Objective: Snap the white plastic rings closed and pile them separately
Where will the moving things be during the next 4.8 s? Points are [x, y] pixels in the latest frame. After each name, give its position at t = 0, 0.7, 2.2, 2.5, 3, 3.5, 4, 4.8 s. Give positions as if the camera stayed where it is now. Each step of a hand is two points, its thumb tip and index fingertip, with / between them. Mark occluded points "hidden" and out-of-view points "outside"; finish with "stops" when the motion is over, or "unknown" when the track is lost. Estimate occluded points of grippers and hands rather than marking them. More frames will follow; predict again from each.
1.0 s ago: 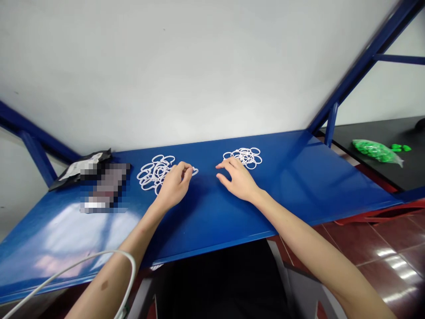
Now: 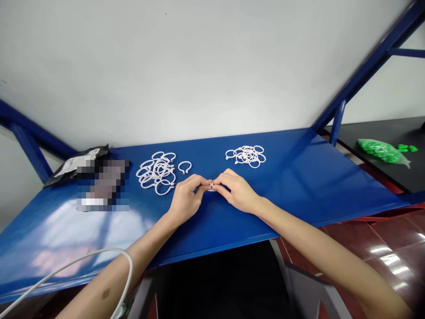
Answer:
white plastic ring: [211, 186] [241, 157] hidden hidden hidden hidden hidden hidden
white plastic ring: [185, 167] [185, 166] [212, 184] [214, 186] [227, 161] [246, 155] hidden hidden
white plastic ring: hidden hidden hidden hidden hidden [171, 168] [203, 176] [212, 186]
left hand: [208, 183]/[211, 187] [185, 178]/[188, 171] [211, 183]/[212, 182] [212, 184]/[214, 186] [192, 171]/[197, 161] [174, 172]/[174, 166] [202, 177]/[203, 175] [211, 186]/[211, 187]
right hand: [213, 186]/[213, 190] [236, 158]/[232, 159] [214, 182]/[212, 186] [215, 183]/[213, 188] [224, 164]/[223, 166] [244, 155]/[241, 151] [214, 181]/[211, 172] [213, 186]/[213, 190]

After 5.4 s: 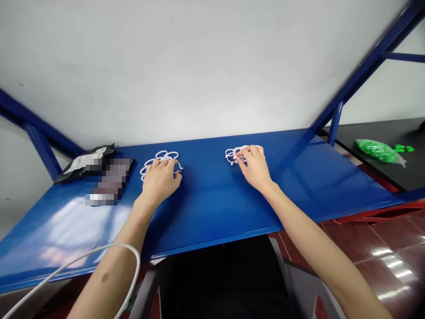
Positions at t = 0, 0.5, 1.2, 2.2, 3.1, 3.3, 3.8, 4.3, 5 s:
white plastic ring: [176, 167] [186, 169] [212, 182] [214, 180] [236, 163] hidden hidden hidden hidden
white plastic ring: [167, 184] [167, 184] [167, 184] [167, 184] [191, 175] [196, 177] [210, 179] [213, 184] [239, 157]
left hand: [177, 172]/[179, 164] [184, 173]/[188, 172] [211, 179]/[212, 179] [213, 181]/[215, 181] [194, 180]/[195, 176] [198, 181]/[199, 183] [210, 178]/[208, 177] [211, 183]/[211, 185] [185, 165]/[186, 158]
right hand: [237, 157]/[234, 157] [240, 154]/[237, 152] [215, 179]/[214, 179] [215, 180]/[216, 183] [231, 167]/[228, 167] [217, 180]/[213, 177] [214, 179]/[212, 180] [215, 182]/[213, 187] [234, 157]/[232, 158]

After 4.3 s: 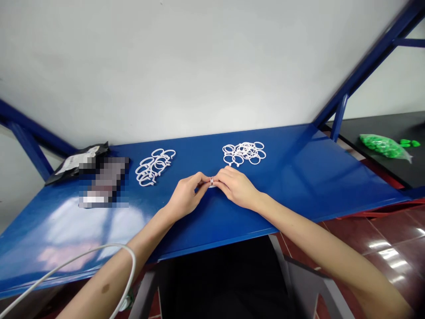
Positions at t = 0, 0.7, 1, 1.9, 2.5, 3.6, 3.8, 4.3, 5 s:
white plastic ring: [212, 183] [239, 154] [252, 148] hidden hidden hidden hidden hidden hidden
white plastic ring: [169, 153] [169, 153] [172, 156] [209, 177] [211, 180] [246, 155] hidden hidden hidden
white plastic ring: hidden hidden hidden hidden hidden hidden hidden [206, 172] [212, 181]
left hand: [210, 183]/[210, 184] [183, 163]/[184, 156] [175, 163]/[177, 158] [210, 177]/[208, 171] [209, 175]/[209, 176] [165, 168]/[161, 168] [163, 164]/[161, 167] [206, 176]/[208, 176] [211, 178]/[210, 178]
right hand: [214, 182]/[213, 186] [234, 155]/[232, 155] [250, 149]/[247, 149] [213, 177]/[209, 178] [213, 176]/[211, 178] [243, 155]/[242, 157] [246, 159]/[245, 161] [222, 174]/[217, 170] [212, 179]/[214, 179]

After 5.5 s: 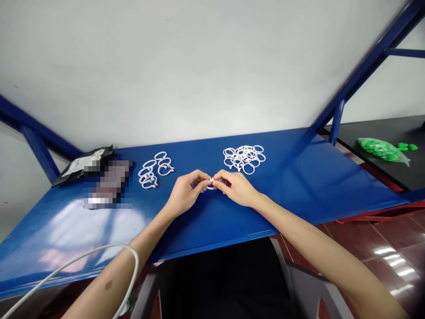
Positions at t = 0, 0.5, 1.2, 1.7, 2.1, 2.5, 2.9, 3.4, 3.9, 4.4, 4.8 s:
white plastic ring: [212, 183] [213, 187] [248, 161] [242, 161] hidden hidden hidden hidden hidden hidden hidden
white plastic ring: [165, 169] [165, 169] [169, 167] [170, 169] [206, 180] [210, 182] [212, 186] [212, 184] [241, 156] hidden hidden
white plastic ring: [164, 161] [164, 161] [164, 161] [164, 161] [164, 161] [164, 161] [164, 161] [164, 161] [164, 163] [185, 170] [206, 177]
left hand: [210, 181]/[210, 182] [211, 184]/[212, 187] [174, 171]/[175, 166] [175, 170]/[175, 167] [207, 177]/[207, 175] [212, 180]/[209, 178] [213, 185]/[211, 185] [213, 184]/[213, 185] [172, 168]/[171, 160] [187, 174]/[187, 169] [208, 183]/[206, 184]
right hand: [213, 183]/[213, 184] [213, 185]/[213, 189] [245, 163]/[244, 161] [238, 161]/[236, 160] [211, 186]/[209, 183] [212, 181]/[211, 182] [213, 186]/[213, 188] [213, 185]/[213, 187] [239, 157]/[237, 156] [243, 159]/[238, 157] [217, 181]/[210, 175]

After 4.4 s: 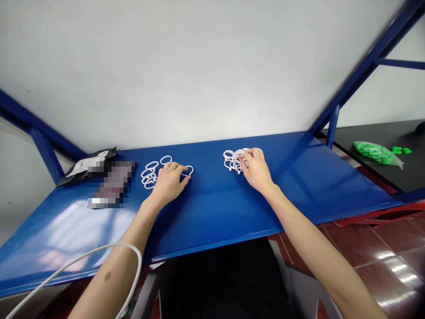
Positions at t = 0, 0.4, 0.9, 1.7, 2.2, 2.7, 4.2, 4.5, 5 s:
white plastic ring: [187, 171] [208, 178] [212, 181] [213, 187] [223, 172] [247, 163] hidden hidden hidden
white plastic ring: [166, 160] [166, 160] [166, 160] [166, 160] [178, 168] [186, 172] [214, 186] [214, 186] [211, 179]
left hand: [188, 175]/[188, 171] [209, 183]/[207, 184] [211, 182]/[210, 181] [211, 187]/[215, 190] [184, 167]/[183, 158] [187, 174]/[191, 172] [214, 187]/[216, 185] [213, 187]/[216, 187] [212, 182]/[216, 179]
right hand: [243, 161]/[238, 159] [218, 182]/[211, 176] [213, 184]/[212, 184] [214, 189]/[215, 192] [221, 174]/[220, 176] [243, 163]/[243, 163] [215, 186]/[214, 189] [216, 187]/[214, 191] [214, 182]/[214, 184]

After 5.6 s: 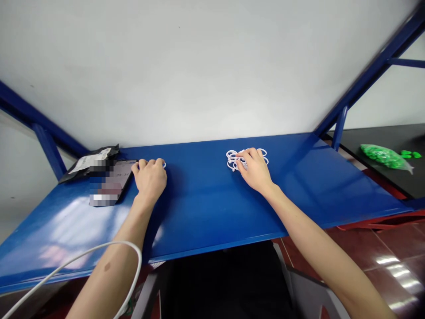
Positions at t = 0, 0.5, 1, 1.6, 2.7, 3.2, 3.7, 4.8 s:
white plastic ring: [160, 164] [208, 182] [214, 178] [215, 185] [215, 185] [250, 158] hidden hidden
white plastic ring: hidden [156, 171] [156, 171] [156, 171] [156, 171] [172, 166] [188, 161] [216, 183]
left hand: [162, 167]/[165, 166] [210, 184]/[213, 178] [209, 177]/[208, 178] [211, 183]/[210, 184] [211, 185]/[212, 186] [168, 170]/[162, 171] [186, 167]/[190, 165] [212, 180]/[212, 179]
right hand: [239, 160]/[235, 157] [214, 186]/[207, 183] [218, 180]/[214, 178] [216, 184]/[212, 185] [214, 186]/[214, 186] [245, 157]/[245, 158] [232, 166]/[228, 163] [215, 182]/[216, 181]

